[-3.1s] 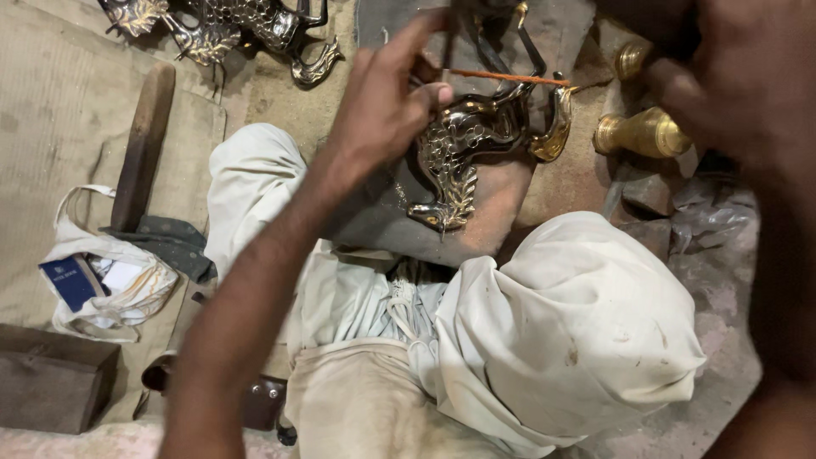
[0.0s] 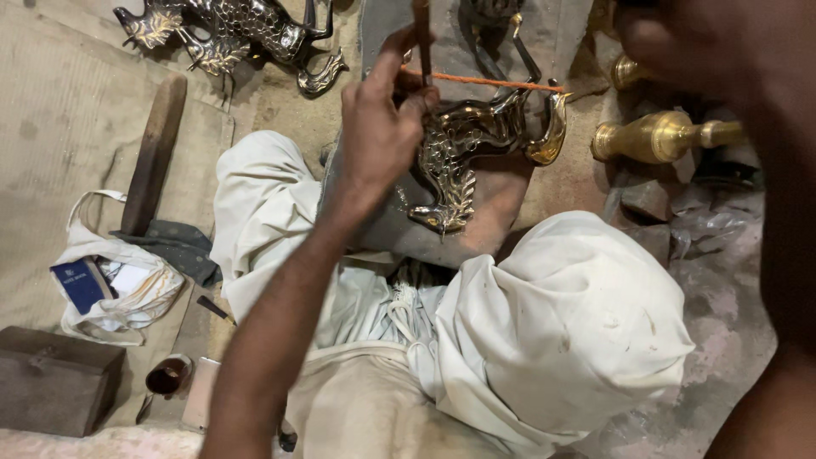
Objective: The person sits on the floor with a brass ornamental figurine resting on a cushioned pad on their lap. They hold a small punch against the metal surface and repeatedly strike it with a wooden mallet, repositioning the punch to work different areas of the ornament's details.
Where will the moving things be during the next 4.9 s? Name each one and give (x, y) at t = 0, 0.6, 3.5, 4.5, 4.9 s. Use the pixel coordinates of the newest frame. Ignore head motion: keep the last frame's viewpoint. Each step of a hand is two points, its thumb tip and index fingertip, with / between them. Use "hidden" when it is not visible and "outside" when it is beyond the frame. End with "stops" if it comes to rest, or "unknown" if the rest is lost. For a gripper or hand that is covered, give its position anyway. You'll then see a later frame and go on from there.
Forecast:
small metal punch: (423, 45) (510, 91) hidden (459, 80) (427, 57)
wooden mallet stick: hidden (681, 102) hidden (576, 67) (578, 53)
left hand: (434, 88)/(427, 29) (463, 107)/(502, 85) (407, 122)/(384, 112) (427, 99)/(469, 60) (433, 98)/(421, 56)
right hand: (623, 17)/(630, 6) (601, 122)/(638, 99) unknown

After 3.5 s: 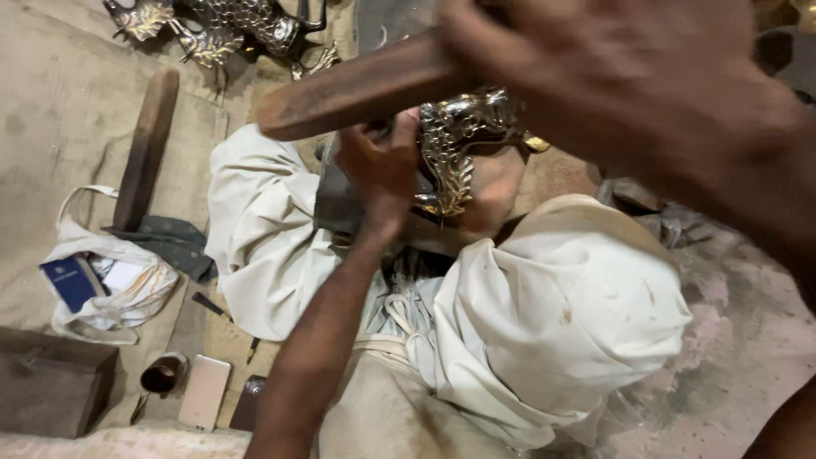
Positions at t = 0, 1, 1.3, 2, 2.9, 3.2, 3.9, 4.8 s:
small metal punch: hidden (458, 61) (427, 38) (409, 44) (599, 94) (570, 73) (518, 35) (510, 66)
wooden mallet stick: hidden (571, 50) (573, 35) (578, 5) (611, 165) (622, 183) (641, 35) (482, 33)
left hand: (408, 103)/(384, 94) (427, 81)/(469, 40) (432, 80)/(420, 38) (436, 81)/(416, 56) (564, 108)/(611, 80) (563, 76)/(604, 31) (517, 68)/(515, 7) (523, 82)/(513, 52)

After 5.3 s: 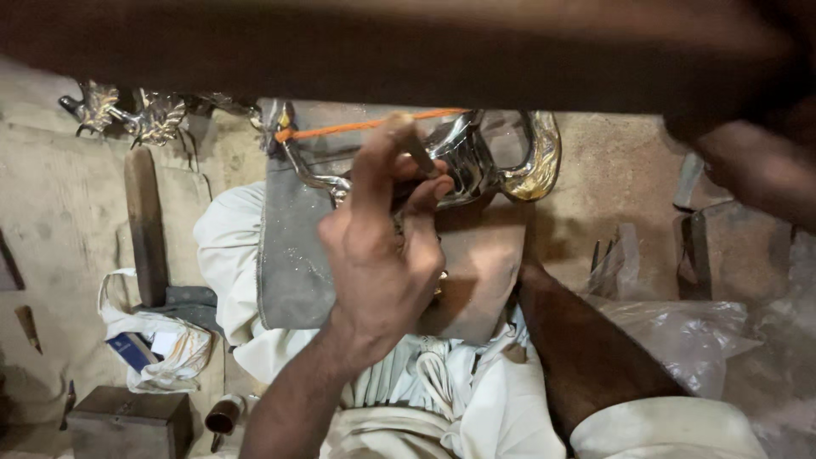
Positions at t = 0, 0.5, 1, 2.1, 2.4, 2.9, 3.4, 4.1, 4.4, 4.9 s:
small metal punch: (416, 148) (472, 188) (536, 234) (506, 168) (498, 150) hidden hidden hidden (430, 194) (488, 202)
wooden mallet stick: (408, 51) (562, 125) (749, 251) (710, 180) (664, 117) (586, 116) (419, 193) (493, 206) (545, 80) (570, 187)
left hand: (418, 180)/(407, 147) (430, 214)/(461, 157) (482, 255)/(548, 220) (460, 210)/(528, 142) (425, 197)/(494, 123) (412, 215)/(460, 160) (425, 242)/(423, 211) (435, 231)/(410, 178) (431, 211)/(427, 171) (429, 248)/(450, 219)
right hand: (686, 125)/(677, 10) (700, 180)/(702, 75) (648, 222)/(672, 227) (604, 216)/(628, 224) (670, 190)/(722, 148) (690, 137)/(707, 84) (714, 151)/(678, 62) (684, 209)/(701, 82) (667, 171)/(720, 108) (688, 181)/(692, 158)

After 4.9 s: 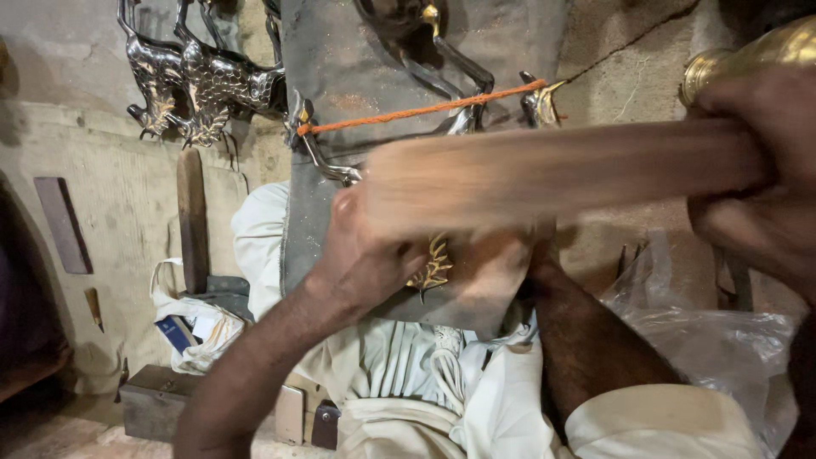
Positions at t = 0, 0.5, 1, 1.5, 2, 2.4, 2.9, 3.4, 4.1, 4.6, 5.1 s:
small metal punch: (473, 182) (526, 190) (542, 217) (543, 246) (523, 172) (532, 193) (446, 141) (495, 182) (568, 244) (564, 199) (509, 174)
wooden mallet stick: (561, 172) (742, 201) (626, 221) (663, 287) (603, 168) (708, 199) (618, 113) (612, 90) (762, 293) (722, 186) (772, 144)
left hand: (423, 227)/(440, 198) (438, 218)/(512, 167) (468, 203)/(551, 196) (486, 212)/(547, 221) (469, 188)/(534, 149) (459, 198)/(541, 173) (398, 196)/(446, 143) (429, 183)/(410, 120) (506, 208)/(554, 213) (484, 208)/(552, 186) (474, 206)/(508, 157)
right hand: (676, 164)/(677, 140) (640, 197)/(663, 201) (605, 208)/(626, 197) (594, 207)/(618, 205) (596, 201)/(635, 179) (658, 187)/(694, 172) (690, 163)/(704, 104) (689, 158)/(712, 98) (680, 251)/(732, 249) (704, 222)/(771, 195) (700, 209)/(752, 168)

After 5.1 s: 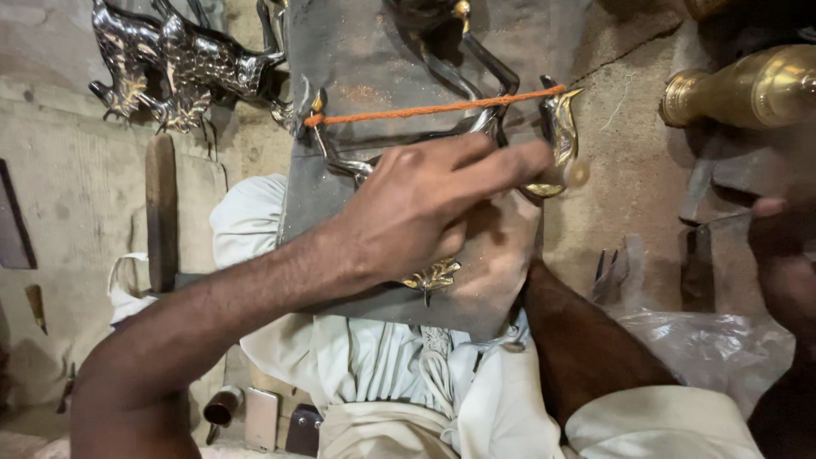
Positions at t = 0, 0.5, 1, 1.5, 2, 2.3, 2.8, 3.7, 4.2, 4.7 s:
small metal punch: (555, 176) (591, 258) (574, 275) (556, 309) (570, 283) (580, 258) (564, 213) (575, 246) (580, 276) (564, 282)
wooden mallet stick: (778, 159) (688, 232) (638, 308) (602, 371) (702, 361) (681, 269) (813, 279) (660, 255) (687, 338) (633, 335)
left hand: (509, 208)/(561, 159) (518, 218)/(589, 230) (513, 234)/(572, 253) (509, 239)/(547, 247) (526, 248)/(547, 244) (516, 240)/(578, 244) (483, 225)/(571, 206) (513, 242)/(588, 232) (520, 256)/(595, 267) (537, 262)/(573, 270)
right hand: (706, 218)/(758, 182) (609, 264)/(657, 250) (590, 258)/(606, 270) (591, 274)/(617, 293) (630, 267)/(662, 269) (636, 273)/(680, 275) (679, 287)/(735, 251) (606, 297)/(663, 283) (614, 298)/(697, 291) (576, 291)/(670, 278)

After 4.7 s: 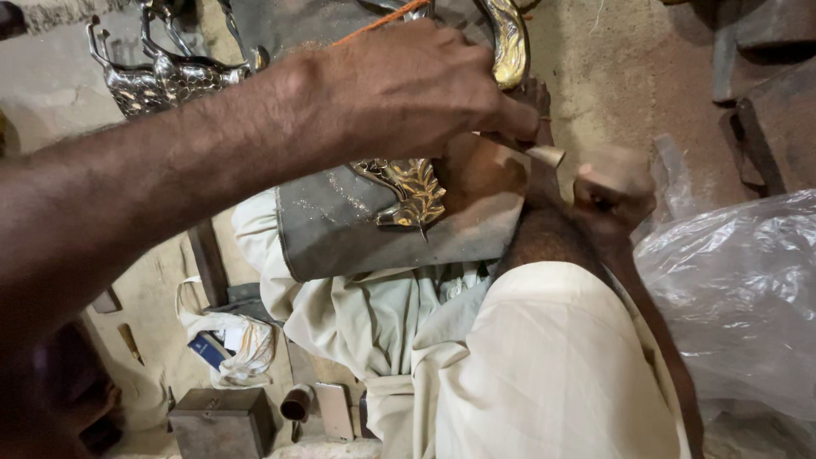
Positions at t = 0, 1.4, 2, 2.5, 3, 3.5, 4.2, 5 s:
small metal punch: (523, 148) hidden hidden (529, 102) (523, 123) (531, 117) (443, 141) (358, 165)
wooden mallet stick: (612, 181) (566, 73) (646, 50) (617, 119) (632, 135) (704, 104) (489, 3) (383, 224)
left hand: (485, 132)/(531, 134) (405, 111)/(403, 62) (447, 91)/(500, 34) (453, 119)/(529, 83) (453, 107)/(547, 105) (463, 102)/(515, 101) (383, 164)/(392, 96) (349, 152)/(379, 126)
right hand: (542, 156)/(632, 103) (667, 90)/(680, 9) (615, 119)/(678, 73) (584, 102)/(618, 103) (572, 92)/(601, 80) (574, 81)/(588, 85) (637, 35)/outside (583, 87)/outside

